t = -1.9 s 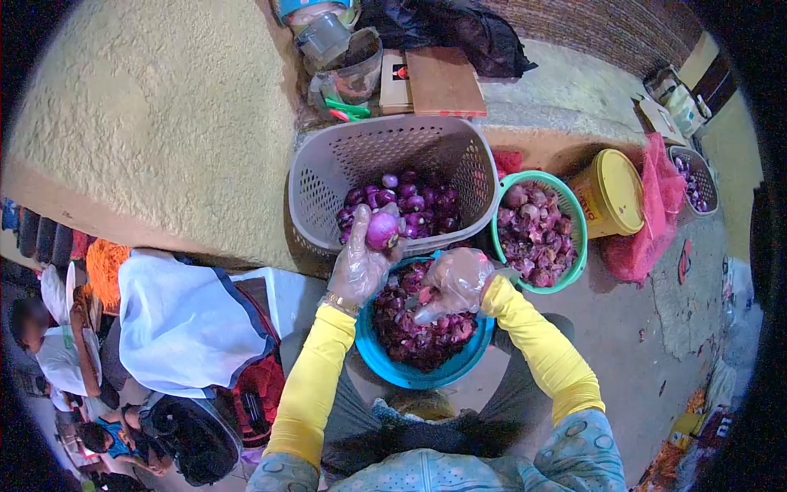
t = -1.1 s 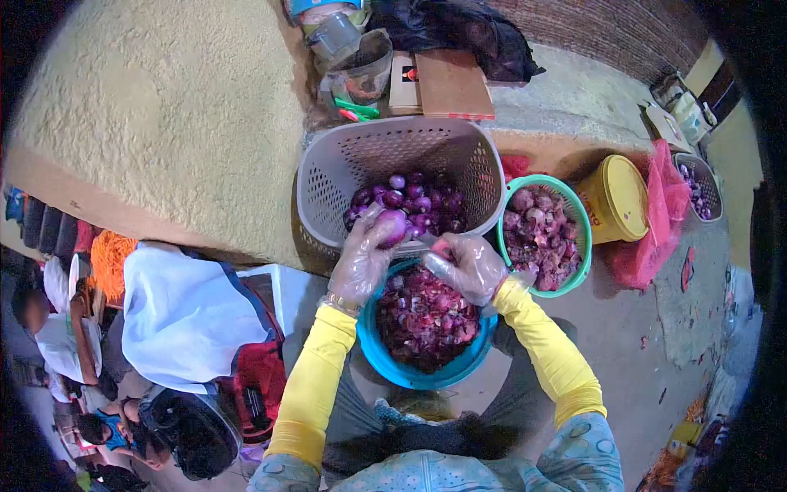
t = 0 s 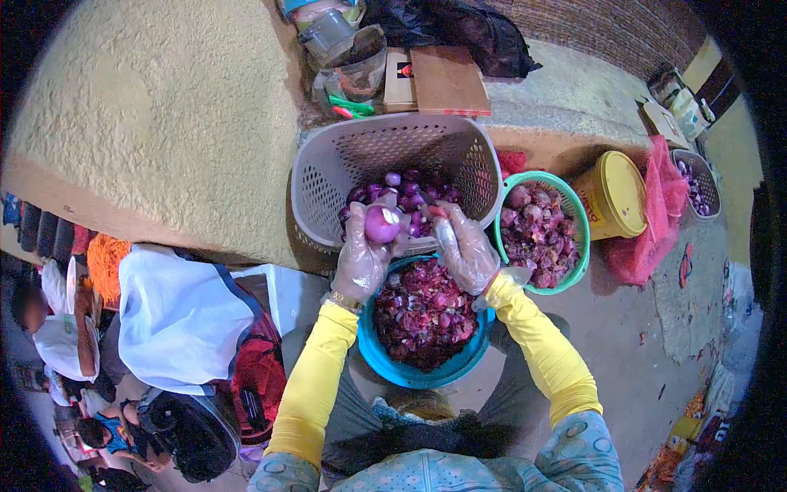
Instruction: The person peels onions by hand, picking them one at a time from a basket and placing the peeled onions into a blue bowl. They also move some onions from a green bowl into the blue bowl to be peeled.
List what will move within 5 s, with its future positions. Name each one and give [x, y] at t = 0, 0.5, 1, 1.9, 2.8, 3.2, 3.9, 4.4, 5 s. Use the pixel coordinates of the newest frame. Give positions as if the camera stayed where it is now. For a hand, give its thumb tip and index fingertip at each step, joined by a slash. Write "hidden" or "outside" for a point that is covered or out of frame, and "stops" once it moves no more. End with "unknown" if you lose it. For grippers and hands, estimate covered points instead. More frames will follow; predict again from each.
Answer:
peeled red onion: [381, 224] [382, 230] [383, 230] [384, 230] [404, 282] [404, 281] [391, 249] [377, 231] [347, 220]
small red-handled knife: [434, 212] [406, 224] [403, 240] [401, 233] [428, 269] [430, 274] [469, 264] hidden hidden
left hand: [352, 207]/[386, 201] [356, 209]/[393, 205] [359, 211]/[393, 205] [360, 211]/[390, 205] [403, 295]/[417, 256] [413, 246]/[426, 257] [384, 222]/[411, 233] [361, 217]/[374, 212] [358, 218]/[356, 215]
right hand: [438, 225]/[433, 213] [421, 241]/[412, 216] [407, 254]/[396, 217] [412, 247]/[399, 215] [413, 303]/[425, 265] [413, 301]/[434, 273] [420, 318]/[450, 293] [449, 296]/[452, 282] [449, 300]/[451, 289]

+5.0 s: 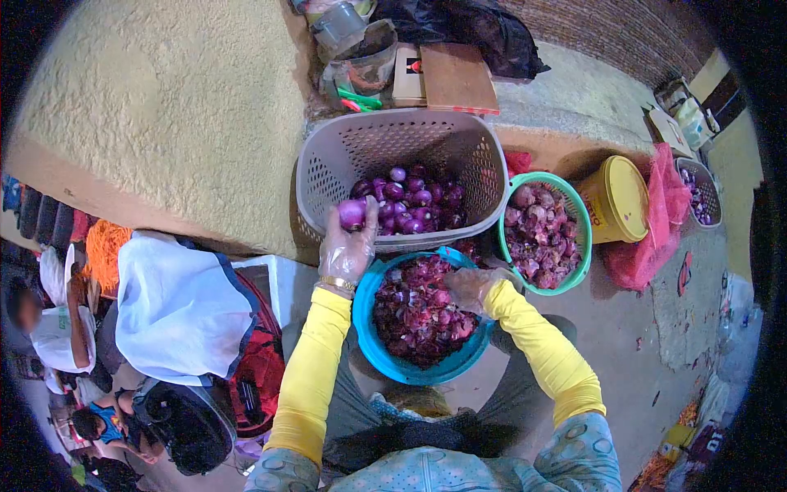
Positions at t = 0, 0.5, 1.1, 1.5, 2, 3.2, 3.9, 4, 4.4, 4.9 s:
peeled red onion: [352, 213] [350, 178] [367, 191] stops
left hand: [364, 211]/[362, 208] [319, 195]/[353, 186] [303, 203]/[330, 194] [310, 204]/[336, 196] [317, 202]/[346, 197] [343, 205]/[358, 199] [356, 205]/[373, 203] [360, 203]/[373, 203] [357, 206]/[372, 202] [355, 208]/[369, 208]

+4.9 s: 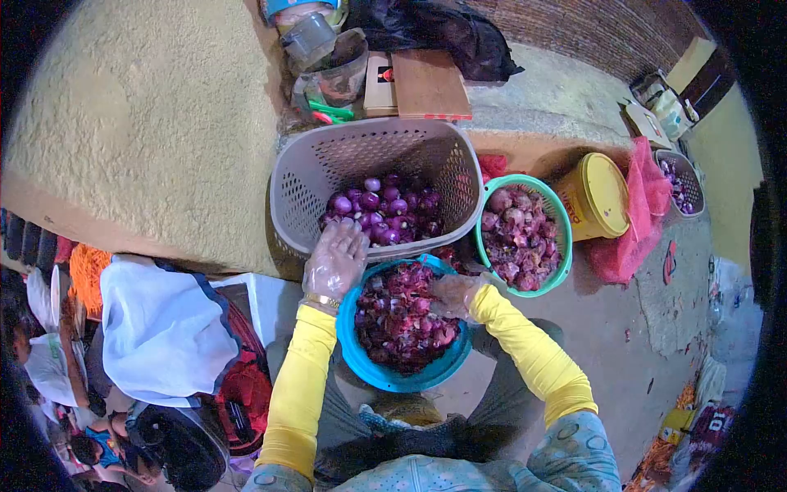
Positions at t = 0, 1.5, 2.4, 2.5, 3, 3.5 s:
left hand: [329, 223]/[343, 221] [276, 216]/[327, 176] [307, 209]/[336, 210] [311, 221]/[336, 217] [335, 217]/[345, 215] [348, 217]/[359, 213]
right hand: [432, 309]/[424, 300] [434, 307]/[442, 295] [436, 301]/[444, 293] [454, 290]/[458, 287] [534, 230]/[538, 223] [541, 232]/[552, 230]

